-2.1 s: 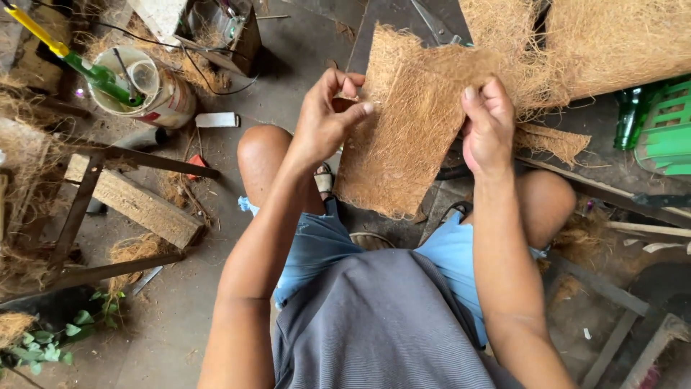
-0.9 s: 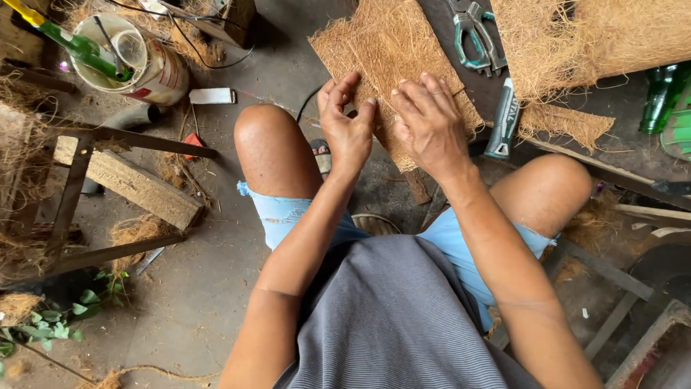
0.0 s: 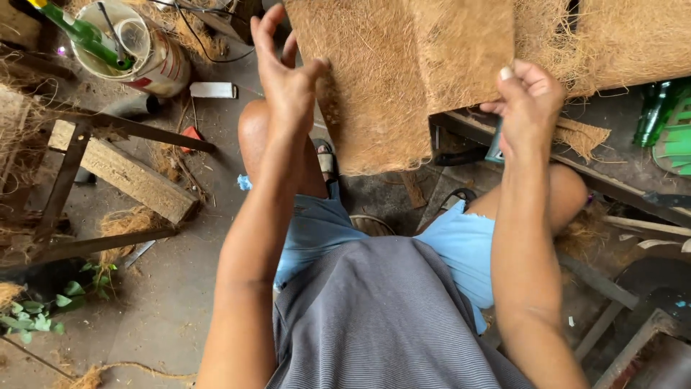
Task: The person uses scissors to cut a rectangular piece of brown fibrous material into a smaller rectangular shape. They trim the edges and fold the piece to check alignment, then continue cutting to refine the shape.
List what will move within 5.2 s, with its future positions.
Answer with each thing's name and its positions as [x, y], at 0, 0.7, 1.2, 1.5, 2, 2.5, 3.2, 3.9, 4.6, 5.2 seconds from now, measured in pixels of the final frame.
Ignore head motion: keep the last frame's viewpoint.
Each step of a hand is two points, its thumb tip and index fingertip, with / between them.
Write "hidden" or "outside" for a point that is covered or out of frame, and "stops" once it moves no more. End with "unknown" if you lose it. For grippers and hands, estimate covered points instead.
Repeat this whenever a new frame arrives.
brown fibre sheet with flap: [389, 70] [391, 70] [388, 59] [390, 73] [421, 78] [431, 70] [399, 66] [379, 48] [376, 52] [376, 55]
teal-handled scissors: [481, 38] [481, 38] [481, 38] [481, 38] [481, 38] [481, 38] [481, 38] [481, 38] [474, 26] [473, 61]
TOTAL utility knife: [496, 146] [496, 146] [496, 146] [496, 146] [496, 146] [496, 146] [496, 146] [540, 27] [519, 82] [519, 82]
frayed fibre offcut: [542, 38] [542, 38] [542, 38] [542, 38] [542, 38] [542, 38] [542, 38] [502, 17] [498, 24] [498, 24]
left hand: [324, 62]/[281, 11] [366, 62]/[360, 24] [402, 187]/[393, 176] [361, 130]/[345, 98] [347, 103]/[367, 57] [388, 136]/[366, 104] [357, 84]/[352, 90] [344, 75]/[340, 80] [345, 79]/[348, 95] [343, 84]/[352, 97]
right hand: [503, 72]/[501, 68] [488, 87]/[494, 74] [436, 134]/[441, 122] [387, 191]/[384, 175] [452, 131]/[450, 131] [434, 125]/[419, 118] [562, 133]/[567, 119] [504, 57]/[495, 51] [503, 54]/[494, 32] [488, 94]/[497, 62]

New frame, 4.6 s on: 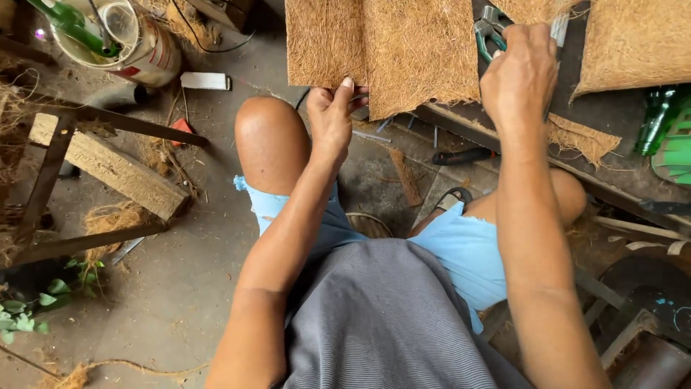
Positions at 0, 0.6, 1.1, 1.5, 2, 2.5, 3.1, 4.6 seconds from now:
brown fibre sheet with flap: [383, 52] [383, 55] [387, 70] [387, 72] [390, 77] [391, 80] stops
teal-handled scissors: [489, 30] [487, 73] [406, 201] [382, 195] [385, 177] [384, 173] [383, 170] [383, 166]
left hand: [349, 79]/[353, 95] [348, 83]/[356, 98] [352, 88]/[363, 100] [350, 87]/[342, 102] [352, 91]/[343, 108] [355, 89]/[357, 107] [354, 91]/[348, 108] [354, 91]/[352, 110]
right hand: [513, 57]/[504, 35] [497, 100]/[507, 66] [415, 223]/[405, 199] [387, 209]/[382, 198] [387, 193]/[383, 179] [386, 190]/[380, 176] [382, 186]/[380, 176] [379, 192]/[377, 176]

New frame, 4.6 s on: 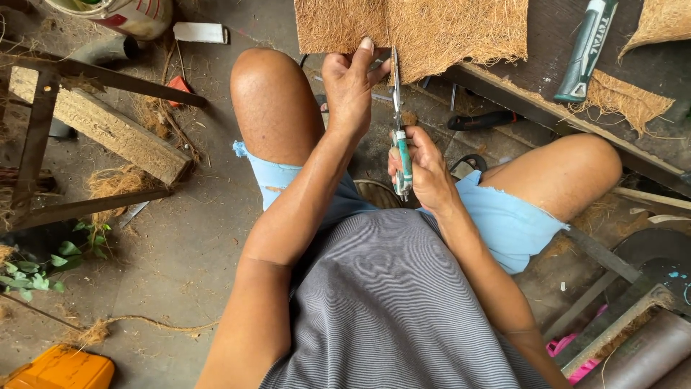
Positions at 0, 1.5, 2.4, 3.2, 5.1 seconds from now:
brown fibre sheet with flap: [412, 30] [413, 18] outside outside outside
teal-handled scissors: [399, 130] [448, 172] [546, 18] [561, 5] [561, 5]
left hand: [368, 40]/[365, 63] [362, 38]/[357, 49] [437, 33]/outside outside outside
right hand: [392, 158]/[390, 141] [452, 202]/[447, 168] [541, 57]/[563, 27] outside outside

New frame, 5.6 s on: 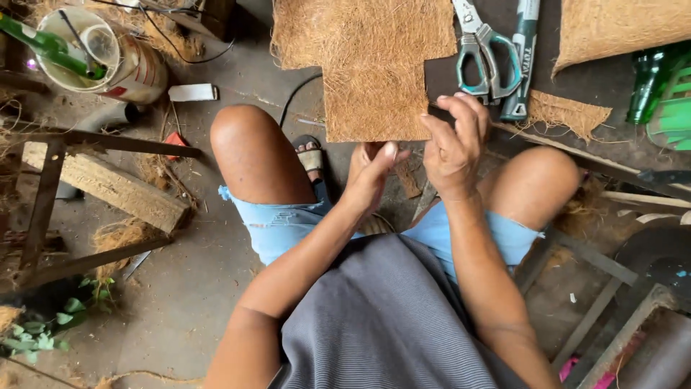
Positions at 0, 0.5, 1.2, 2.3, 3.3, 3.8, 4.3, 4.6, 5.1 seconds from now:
brown fibre sheet with flap: [369, 54] [364, 56] [357, 65] [357, 87] [357, 84] [357, 85] [345, 81] [338, 85] [336, 60]
teal-handled scissors: [482, 45] [482, 45] [458, 49] [417, 176] [414, 176] [414, 176] [480, 90] [464, 42] [462, 48]
left hand: [397, 146]/[391, 125] [379, 129]/[383, 142] [374, 134]/[377, 148] [380, 136]/[388, 153] [377, 141]/[387, 153] [378, 142]/[387, 157] [333, 161]/[328, 160] [324, 163]/[315, 153] [315, 130]/[301, 99]
right hand: [430, 116]/[419, 121] [498, 79]/[498, 50] [458, 76]/[477, 55] [411, 199]/[412, 178] [407, 199]/[410, 177] [406, 197]/[411, 176] [479, 120]/[503, 91] [467, 76]/[485, 41] [374, 121]/[371, 90]

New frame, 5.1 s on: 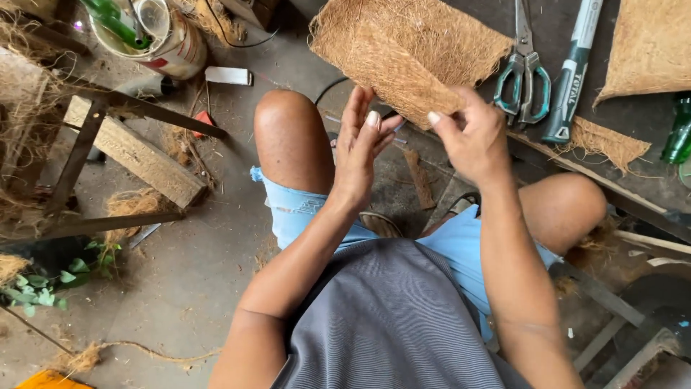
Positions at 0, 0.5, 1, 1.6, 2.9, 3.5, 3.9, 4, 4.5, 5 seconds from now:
brown fibre sheet with flap: [405, 56] [405, 58] [405, 58] [410, 69] [377, 96] [415, 68] [413, 76] [414, 76] [407, 80] [407, 86]
left hand: [374, 119]/[359, 90] [388, 85]/[369, 87] [379, 81]/[365, 91] [385, 110]/[374, 102] [336, 92]/[338, 85] [382, 70]/[385, 56] [370, 58]/[380, 71] [369, 57]/[378, 72] [366, 60]/[369, 75] [364, 60]/[364, 56]
right hand: [429, 120]/[432, 90] [444, 77]/[464, 35] [446, 76]/[456, 50] [487, 83]/[541, 38] outside [442, 85]/[452, 69] [436, 83]/[442, 87] [433, 82]/[439, 85] [425, 80]/[434, 82] [426, 79]/[435, 81]

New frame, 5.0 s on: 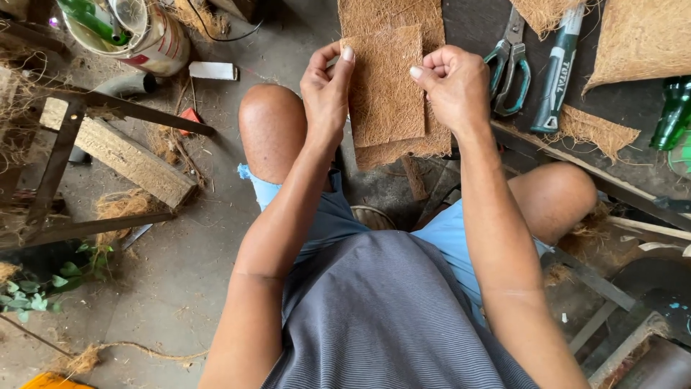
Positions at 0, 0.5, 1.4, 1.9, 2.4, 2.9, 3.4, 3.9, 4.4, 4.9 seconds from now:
brown fibre sheet with flap: [393, 78] [397, 81] [397, 80] [398, 86] [398, 86] [396, 79] [402, 79] [391, 68] [400, 69] [433, 56]
left hand: [347, 53]/[348, 48] [360, 98]/[358, 92] [347, 75]/[348, 75] [348, 49]/[348, 58] [358, 77]/[356, 90] [358, 74]/[356, 86] [363, 80]/[368, 82] [353, 78]/[355, 87] [358, 108]/[360, 119] [424, 86]/[423, 66]
right hand: [413, 71]/[422, 73] [412, 68]/[422, 69] [413, 71]/[423, 72] [412, 69]/[423, 72] [412, 67]/[423, 66] [442, 112]/[449, 111] [430, 120]/[439, 102] [446, 113]/[460, 100] [416, 131]/[436, 105] [476, 97]/[525, 61]

